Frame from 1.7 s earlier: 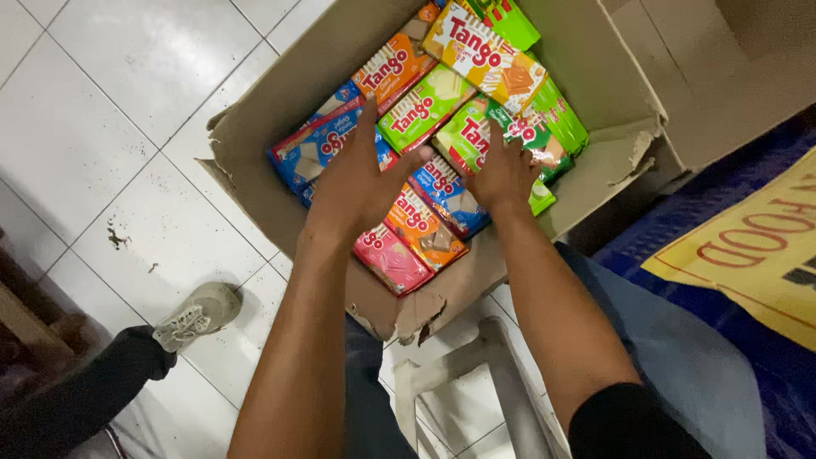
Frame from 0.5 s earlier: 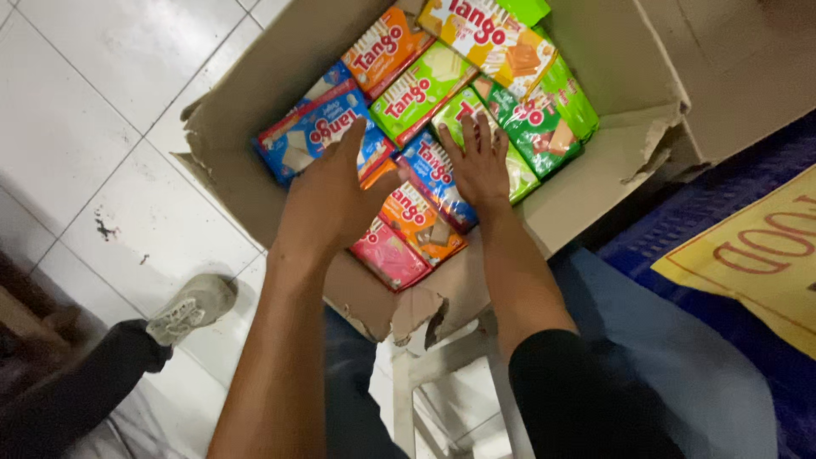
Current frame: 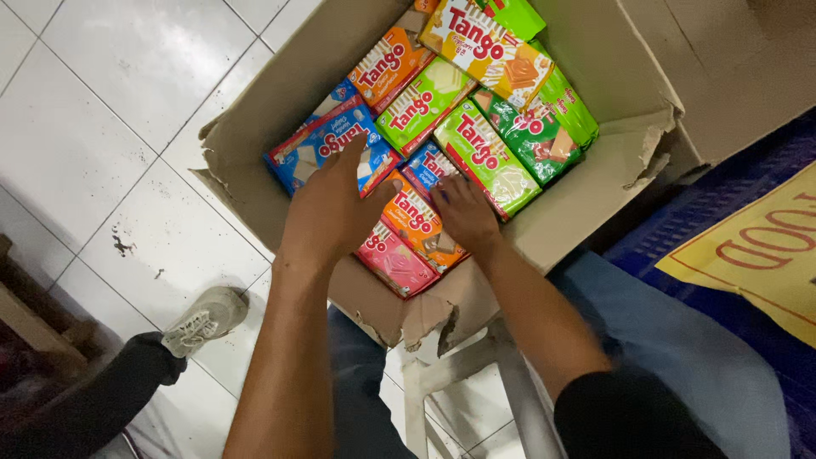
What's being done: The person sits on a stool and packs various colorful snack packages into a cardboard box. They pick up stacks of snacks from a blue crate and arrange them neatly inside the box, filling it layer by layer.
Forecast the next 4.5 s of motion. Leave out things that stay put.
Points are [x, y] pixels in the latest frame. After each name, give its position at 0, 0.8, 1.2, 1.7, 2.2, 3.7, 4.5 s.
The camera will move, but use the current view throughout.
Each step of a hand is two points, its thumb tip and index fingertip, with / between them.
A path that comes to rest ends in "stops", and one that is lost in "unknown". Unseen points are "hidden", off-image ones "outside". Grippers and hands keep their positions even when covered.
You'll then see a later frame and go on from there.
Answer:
blue Tango wafer pack: [321, 144] [322, 143] [322, 141] [331, 140] [332, 142] [303, 149] [312, 138]
left hand: [395, 185]/[364, 140] [390, 189]/[377, 144] [345, 194]/[366, 149] [294, 184]/[309, 133] [299, 188]/[316, 133] [317, 195]/[325, 145] [342, 181]/[357, 138]
right hand: [445, 210]/[433, 191] [448, 216]/[470, 199] [439, 224]/[459, 205] [441, 228]/[451, 211] [439, 240]/[443, 217] [451, 193]/[426, 214] [477, 220]/[435, 210]

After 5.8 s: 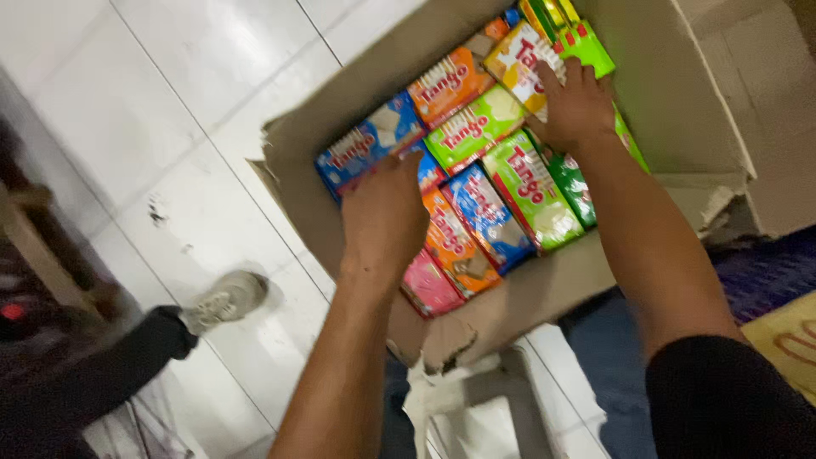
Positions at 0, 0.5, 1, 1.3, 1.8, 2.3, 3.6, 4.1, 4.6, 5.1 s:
yellow and white Tango wafer pack: [529, 69] [481, 212] stops
left hand: [400, 200]/[418, 154] [431, 200]/[430, 157] [429, 196]/[423, 157] [430, 200]/[423, 161] [434, 210]/[423, 169] [429, 209]/[418, 167] [334, 221]/[337, 178] [298, 223]/[310, 173] [299, 222]/[308, 174] [280, 218]/[285, 170]
right hand: [528, 119]/[542, 63] [475, 246]/[488, 204] [457, 259]/[476, 209] [484, 214]/[521, 174] [518, 186]/[557, 148] [509, 171]/[545, 132] [384, 240]/[366, 217] [362, 249]/[356, 240] [331, 246]/[323, 234] [382, 259]/[372, 266]

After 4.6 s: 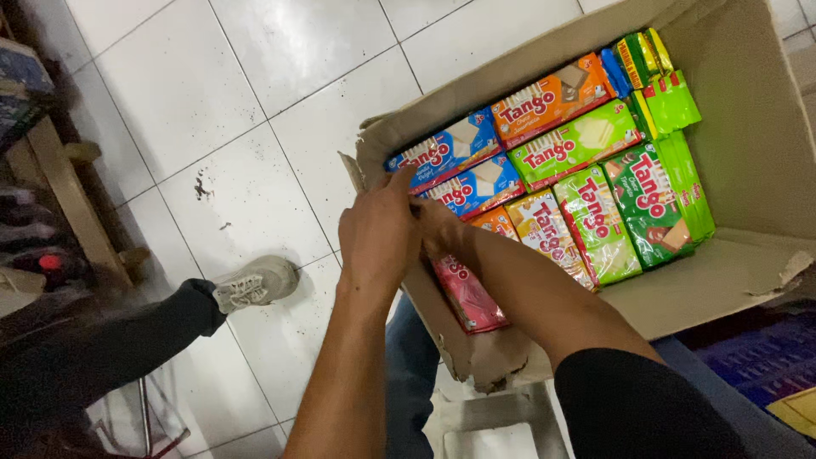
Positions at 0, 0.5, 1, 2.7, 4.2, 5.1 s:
left hand: [403, 217]/[416, 171] [394, 210]/[403, 163] [378, 224]/[357, 228] [385, 216]/[384, 229] [391, 218]/[386, 223] [396, 218]/[385, 229]
right hand: [398, 245]/[391, 232] [421, 265]/[410, 271] [411, 246]/[422, 230] [392, 192]/[389, 194] [481, 90]/[508, 91] [535, 72]/[552, 36]

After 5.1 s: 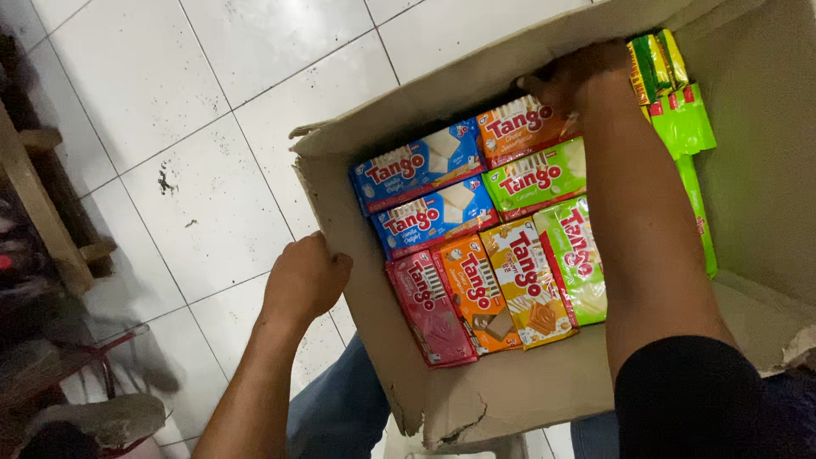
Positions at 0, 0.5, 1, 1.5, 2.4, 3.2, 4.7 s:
left hand: [335, 260]/[326, 268] [358, 262]/[356, 267] [403, 328]/[377, 295] outside outside outside [511, 387]/[506, 332]
right hand: [518, 83]/[543, 37] [570, 86]/[595, 72] outside outside unknown

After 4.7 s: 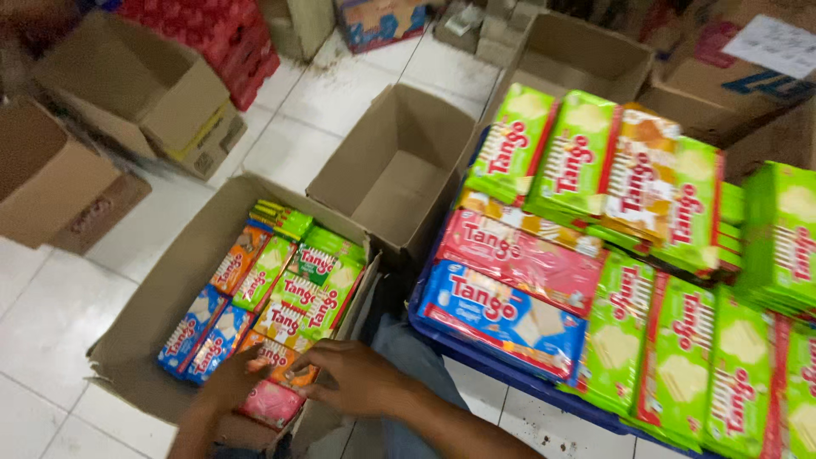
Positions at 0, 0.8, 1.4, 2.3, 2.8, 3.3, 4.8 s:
lime green Tango wafer pack: [513, 143] [426, 145] [283, 384] [266, 355] stops
lime green Tango wafer pack: [576, 153] [576, 153] [576, 153] [576, 153] [584, 150] [568, 125] [292, 312]
left hand: [273, 370]/[265, 353] outside/[209, 454] [287, 380]/[264, 369] [314, 423]/[320, 385] unknown
right hand: [303, 389]/[297, 367] [419, 185]/[432, 152] [305, 441]/[306, 409] [383, 427]/[385, 410] [562, 214]/[573, 175] [649, 215]/[623, 175] [419, 436]/[415, 423]

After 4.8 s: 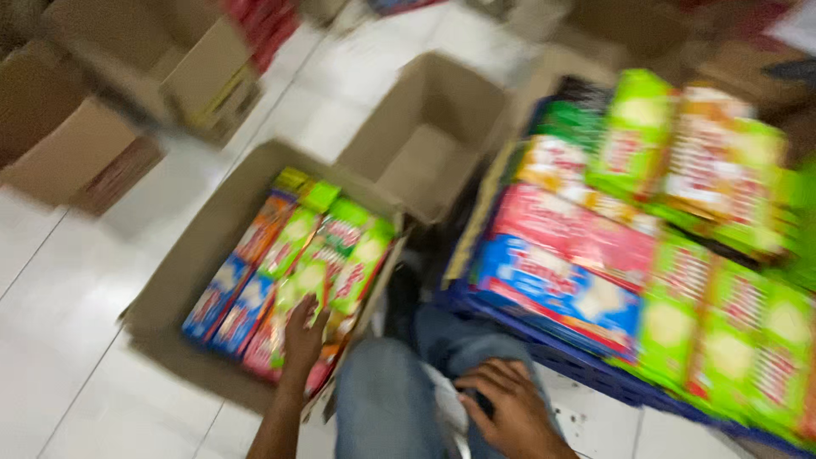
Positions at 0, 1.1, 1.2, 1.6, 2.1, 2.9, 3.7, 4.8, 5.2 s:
lime green Tango wafer pack: [310, 286] [299, 303] [299, 303] [299, 303] [299, 303] [299, 303] [299, 303] hidden hidden
yellow and white Tango wafer pack: [704, 150] [594, 216] [467, 288] [259, 366] [311, 311] [314, 294] stops
lime green Tango wafer pack: [632, 131] [632, 131] [632, 131] [632, 131] [632, 131] [632, 131] [566, 145] [363, 264] [382, 269]
left hand: [327, 315]/[317, 300] [402, 395]/[390, 361] [357, 394]/[363, 343] [255, 366]/[236, 352] [301, 310]/[285, 295] [419, 364]/[412, 344] [399, 362]/[394, 343] [353, 282]/[345, 268] [389, 350]/[389, 326]
right hand: [461, 400]/[455, 389] [640, 320]/[660, 280] [521, 396]/[516, 368] [341, 430]/[326, 413] [337, 393]/[329, 386] [607, 253]/[615, 223] [575, 195]/[583, 157] [330, 397]/[318, 368] [405, 392]/[397, 384]

